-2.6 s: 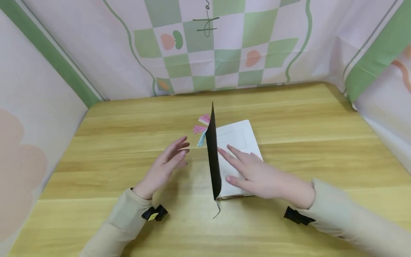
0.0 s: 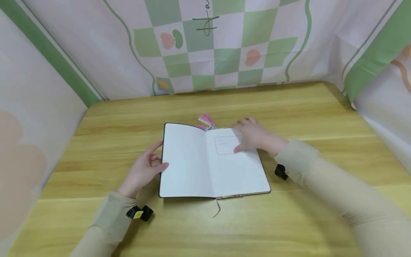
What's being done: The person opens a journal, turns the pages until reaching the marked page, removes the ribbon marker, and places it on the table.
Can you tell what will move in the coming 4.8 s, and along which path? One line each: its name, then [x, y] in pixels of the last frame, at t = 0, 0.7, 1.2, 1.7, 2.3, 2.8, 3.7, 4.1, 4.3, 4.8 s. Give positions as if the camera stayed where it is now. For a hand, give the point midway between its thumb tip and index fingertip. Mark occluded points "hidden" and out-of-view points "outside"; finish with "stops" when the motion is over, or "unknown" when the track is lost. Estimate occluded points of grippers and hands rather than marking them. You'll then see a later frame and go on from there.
right hand: [241, 139] [242, 138] [253, 132] [251, 131] [214, 158] [206, 175] [240, 142] [242, 140] [244, 141] [250, 136]

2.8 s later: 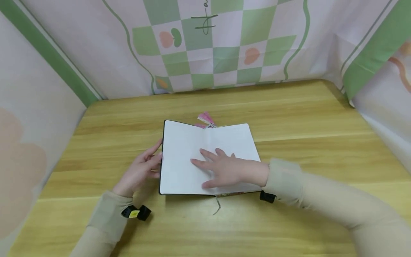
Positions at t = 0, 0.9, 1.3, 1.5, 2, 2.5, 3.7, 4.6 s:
right hand: [205, 173] [239, 140] [241, 138] [243, 139] [249, 134] [241, 129] [204, 170] [230, 157]

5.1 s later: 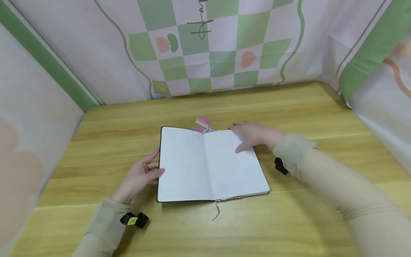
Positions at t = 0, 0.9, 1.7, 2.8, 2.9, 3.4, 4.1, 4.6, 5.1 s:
right hand: [241, 139] [242, 138] [245, 133] [206, 166] [204, 168] unknown

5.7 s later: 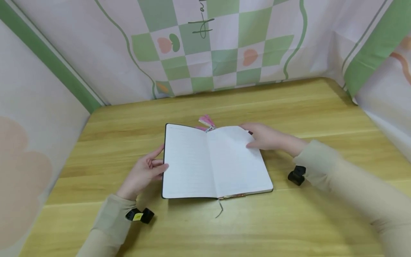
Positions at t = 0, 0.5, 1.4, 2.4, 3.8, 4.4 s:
right hand: [249, 137] [250, 134] [215, 156] unknown

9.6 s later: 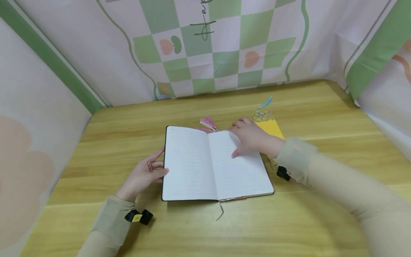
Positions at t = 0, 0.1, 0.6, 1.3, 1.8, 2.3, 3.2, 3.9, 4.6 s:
right hand: [239, 143] [239, 142] [250, 136] [228, 136] [208, 162] [203, 173] [229, 154] [241, 139] [243, 141]

